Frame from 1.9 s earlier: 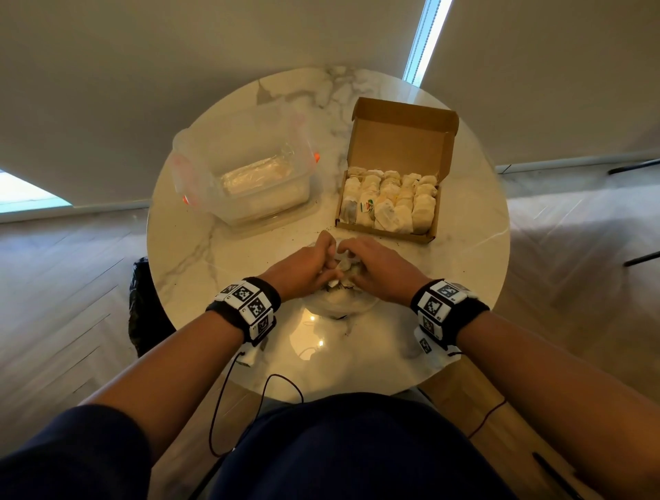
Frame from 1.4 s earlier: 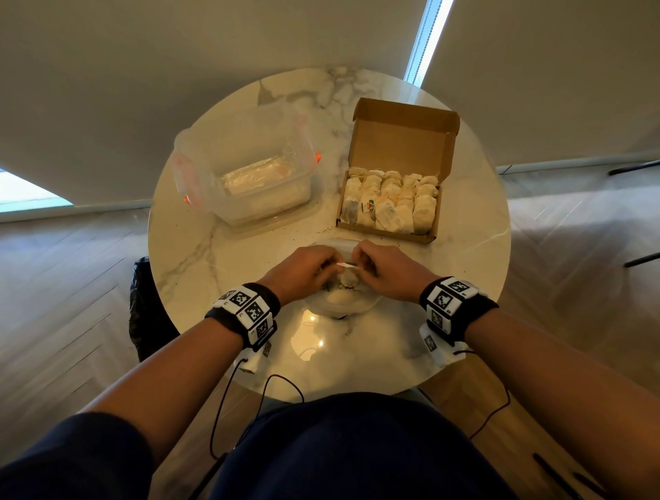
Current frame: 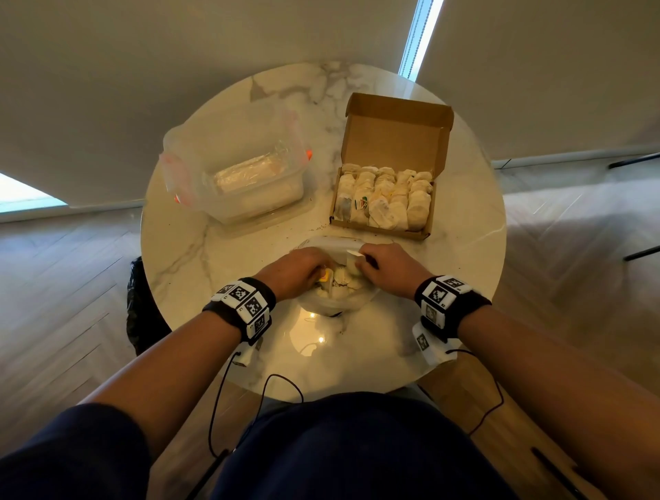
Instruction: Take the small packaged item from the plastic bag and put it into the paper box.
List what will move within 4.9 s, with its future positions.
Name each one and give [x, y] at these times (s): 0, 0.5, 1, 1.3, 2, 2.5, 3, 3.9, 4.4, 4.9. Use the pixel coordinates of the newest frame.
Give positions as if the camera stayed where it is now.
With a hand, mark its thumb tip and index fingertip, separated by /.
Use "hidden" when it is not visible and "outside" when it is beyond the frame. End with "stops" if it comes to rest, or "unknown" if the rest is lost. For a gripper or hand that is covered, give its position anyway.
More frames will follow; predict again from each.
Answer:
small white tea bag: [355, 256] [357, 256] [358, 253] [346, 255] [362, 250] [403, 216] [417, 216] [418, 220] stops
left hand: [322, 270]/[334, 267] [321, 285]/[338, 277] [340, 265]/[341, 260] [339, 257]/[338, 251] [359, 247]/[357, 245] [385, 218]/[384, 217] [378, 229]/[382, 227] [340, 259]/[346, 254] [343, 286]/[344, 272] [347, 286]/[339, 272]
right hand: [360, 261]/[364, 267] [360, 261]/[366, 268] [358, 261]/[358, 259] [349, 267]/[348, 264] [368, 264]/[373, 268] [408, 216]/[424, 230] [415, 223]/[430, 213] [383, 227]/[383, 226] [365, 277]/[365, 277] [366, 275]/[366, 278]

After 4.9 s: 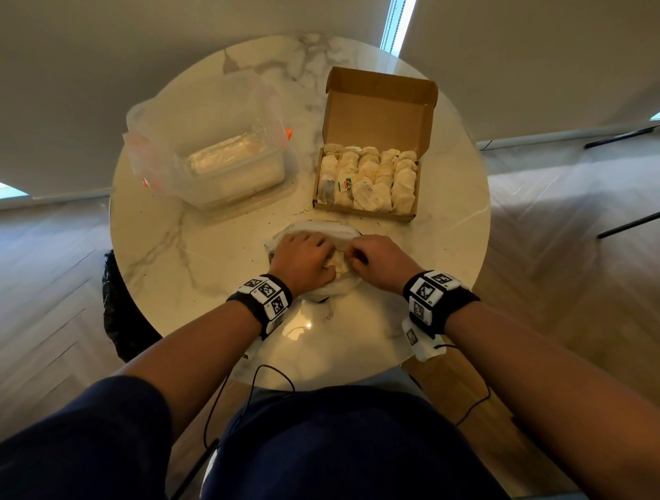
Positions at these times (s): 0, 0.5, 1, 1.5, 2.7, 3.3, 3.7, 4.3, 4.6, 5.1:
tea bag with yellow tag: hidden hidden [326, 247] [330, 241] [331, 244] [322, 254] [325, 252] [338, 249] [341, 241] [385, 201]
left hand: [333, 271]/[324, 257] [331, 258]/[328, 249] [310, 261]/[311, 250] [331, 243]/[323, 241] [321, 242]/[314, 249] [325, 257]/[312, 243] [321, 254]/[321, 253] [331, 246]/[336, 233] [338, 235]/[337, 232] [365, 195]/[360, 194]
right hand: [352, 259]/[351, 261] [355, 263]/[347, 243] [344, 248]/[350, 253] [347, 240]/[355, 247] [351, 242]/[357, 250] [347, 242]/[353, 249] [349, 239]/[354, 243] [343, 248]/[342, 250] [351, 248]/[354, 257] [379, 206]/[391, 217]

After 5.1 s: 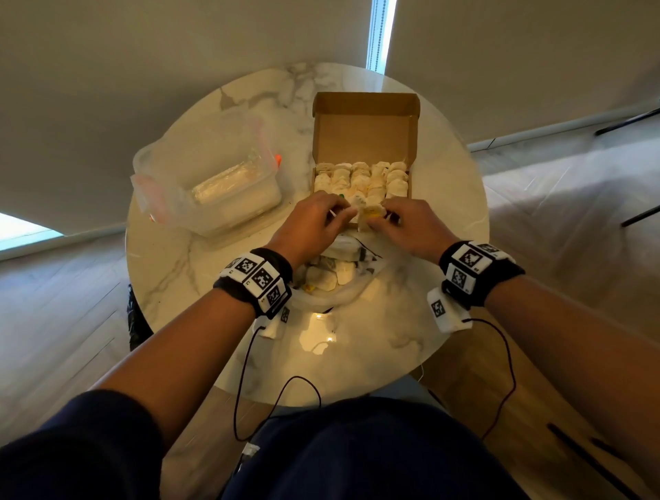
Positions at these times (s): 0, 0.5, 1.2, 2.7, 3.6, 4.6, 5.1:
clear plastic bag: [333, 275] [333, 275] [333, 275] [321, 277] stops
tea bag with yellow tag: [371, 214] [392, 210] [387, 208] stops
left hand: [354, 210]/[350, 209] [363, 224]/[361, 222] [354, 225]/[357, 221] [309, 278]/[318, 265] [320, 266]/[322, 264] [315, 273]/[307, 265] [308, 278]/[305, 283]
right hand: [369, 219]/[382, 228] [390, 218]/[403, 221] [388, 217]/[396, 211] [331, 257]/[339, 260] [347, 252]/[353, 255] [342, 258]/[349, 260] [343, 258]/[349, 260]

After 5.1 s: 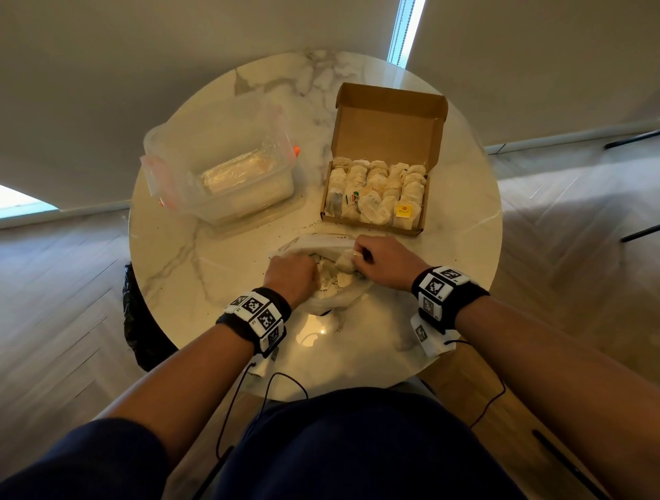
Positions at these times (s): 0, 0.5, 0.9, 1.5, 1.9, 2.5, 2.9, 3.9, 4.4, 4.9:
small white tea bag: [346, 261] [345, 262] [346, 259] [344, 262] [344, 263] [338, 264] [342, 261] [361, 239] [370, 229] [368, 235]
left hand: [316, 275]/[312, 280] [327, 277]/[323, 268] [331, 270]/[329, 269] [317, 281]/[324, 283] [331, 276]/[336, 275] [336, 264]/[336, 259] [328, 264]/[334, 258] [338, 263]/[338, 257] [313, 266]/[323, 261] [302, 270]/[321, 260]
right hand: [354, 257]/[361, 260] [349, 262]/[355, 262] [354, 257]/[361, 258] [352, 259]/[358, 261] [347, 261]/[346, 259] [341, 272]/[345, 273] [346, 262]/[346, 260] [368, 234]/[370, 236] [375, 225]/[381, 230] [375, 230]/[380, 235]

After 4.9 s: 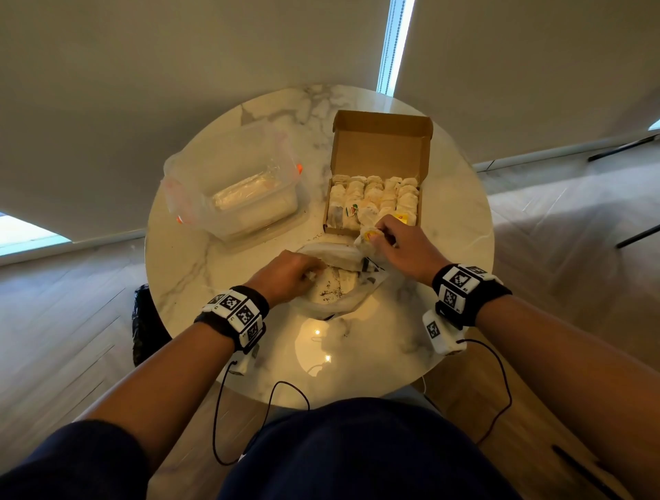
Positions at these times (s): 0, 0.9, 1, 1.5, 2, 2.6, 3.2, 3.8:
small white tea bag: [368, 239] [350, 258] [349, 256] [373, 226] [394, 217] stops
left hand: [308, 277]/[326, 267] [348, 259]/[349, 249] [348, 256]/[349, 243] [370, 227]/[368, 216] [362, 232]/[366, 231] [360, 233]/[366, 231] [353, 238]/[355, 232] [348, 286]/[332, 294]
right hand: [374, 235]/[379, 239] [356, 259]/[351, 257] [357, 259]/[352, 256] [370, 235]/[379, 241] [396, 221]/[407, 226] [390, 221]/[395, 212] [386, 226]/[386, 220] [364, 277]/[366, 262]

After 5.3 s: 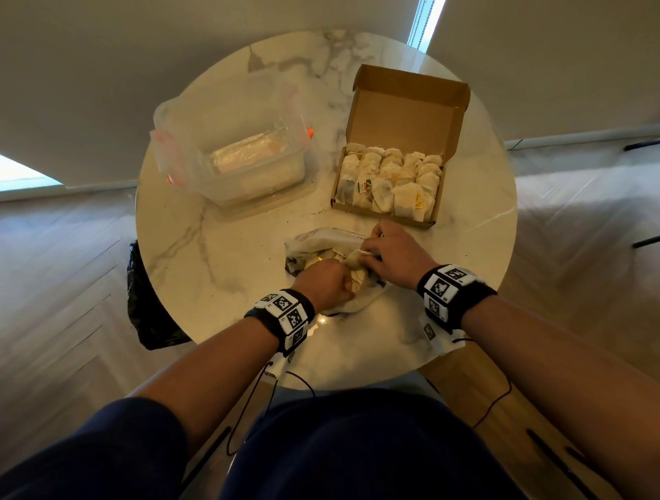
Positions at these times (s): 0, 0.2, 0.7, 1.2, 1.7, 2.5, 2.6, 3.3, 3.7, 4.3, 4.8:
clear plastic bag: [333, 267] [333, 266] [341, 266] [346, 273] [346, 273] [346, 273] [346, 273] [346, 273] [346, 273] [343, 261] [352, 262]
small white tea bag: [357, 259] [359, 256] [361, 251] [345, 253] [351, 253] [389, 189] [384, 193] [383, 197] [388, 193] stops
left hand: [349, 291]/[344, 293] [354, 290]/[351, 283] [337, 268]/[337, 267] [340, 265]/[345, 251] [346, 251]/[342, 243] [360, 206]/[364, 200] [358, 206]/[362, 202] [359, 207]/[362, 205] [341, 218]/[343, 209] [302, 250]/[317, 241] [343, 257]/[352, 246]
right hand: [361, 258]/[363, 253] [362, 257]/[366, 252] [365, 253]/[369, 246] [353, 257]/[349, 253] [348, 267]/[349, 255] [395, 187]/[401, 194] [390, 193]/[395, 194] [396, 191]/[392, 189] [385, 199]/[385, 193] [385, 254]/[366, 230] [378, 252]/[365, 223]

